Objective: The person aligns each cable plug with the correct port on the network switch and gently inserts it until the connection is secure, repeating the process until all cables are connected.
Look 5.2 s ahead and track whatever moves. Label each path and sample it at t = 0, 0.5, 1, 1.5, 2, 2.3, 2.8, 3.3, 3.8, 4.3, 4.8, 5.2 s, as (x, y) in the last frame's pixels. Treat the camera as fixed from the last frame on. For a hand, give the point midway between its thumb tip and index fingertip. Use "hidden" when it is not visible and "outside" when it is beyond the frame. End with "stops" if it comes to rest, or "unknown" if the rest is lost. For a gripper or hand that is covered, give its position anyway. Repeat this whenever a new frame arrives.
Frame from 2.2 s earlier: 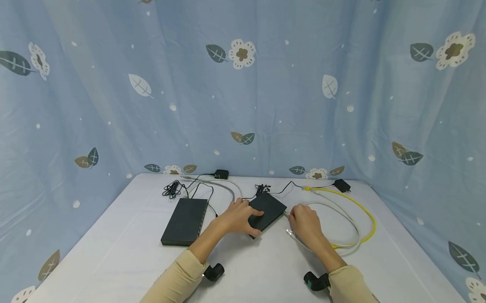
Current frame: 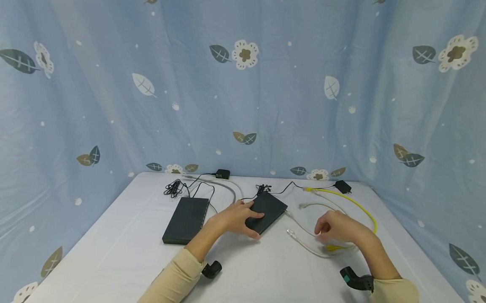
yellow ethernet cable: (373, 219) (374, 219) (372, 219) (367, 219) (360, 223) (356, 225) (353, 228) stops
right hand: (317, 241) (322, 249) (329, 253) (314, 245) (298, 231) (293, 223) (291, 218) (291, 218) (290, 220) (289, 223) stops

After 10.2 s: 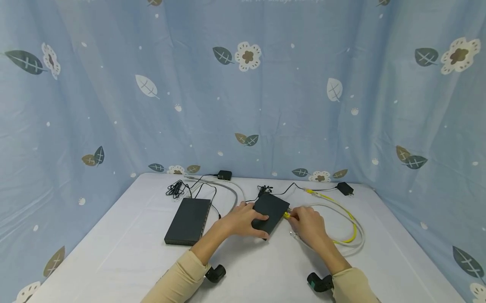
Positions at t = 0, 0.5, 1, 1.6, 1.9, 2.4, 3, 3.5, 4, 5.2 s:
white ethernet cable: (358, 251) (358, 251) (358, 251) (358, 251) (358, 251) (360, 246) (361, 244) (358, 233) (355, 229) (354, 227)
right hand: (290, 220) (292, 220) (296, 218) (298, 226) (296, 229) (300, 236) (303, 244) (300, 231) (297, 223) (295, 231)

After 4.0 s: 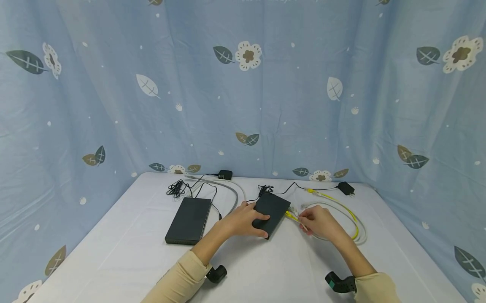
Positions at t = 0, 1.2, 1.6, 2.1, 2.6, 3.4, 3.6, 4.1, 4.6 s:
right hand: (298, 222) (296, 231) (294, 232) (292, 233) (292, 233) (292, 233) (291, 233) stops

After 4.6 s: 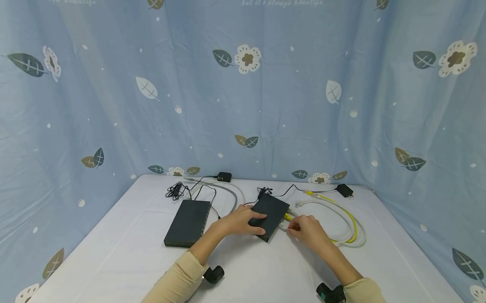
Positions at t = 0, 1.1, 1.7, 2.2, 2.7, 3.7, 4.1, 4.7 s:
small black network switch: (269, 217) (269, 218) (269, 218) (270, 218) (270, 218) (275, 222) (280, 223) (286, 224)
left hand: (264, 228) (265, 229) (265, 229) (265, 229) (265, 229) (272, 239) (276, 240) (267, 228)
right hand: (287, 234) (287, 233) (287, 233) (287, 233) (286, 233) (297, 233) (305, 234) (309, 236)

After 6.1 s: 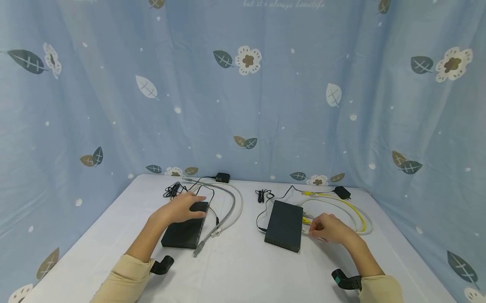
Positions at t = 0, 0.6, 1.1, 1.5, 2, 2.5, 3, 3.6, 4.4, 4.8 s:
left hand: (202, 208) (197, 219) stops
right hand: (310, 238) (310, 238) (308, 228) (302, 219) (275, 214) (241, 217) (219, 217) (212, 217) (217, 222) (219, 222)

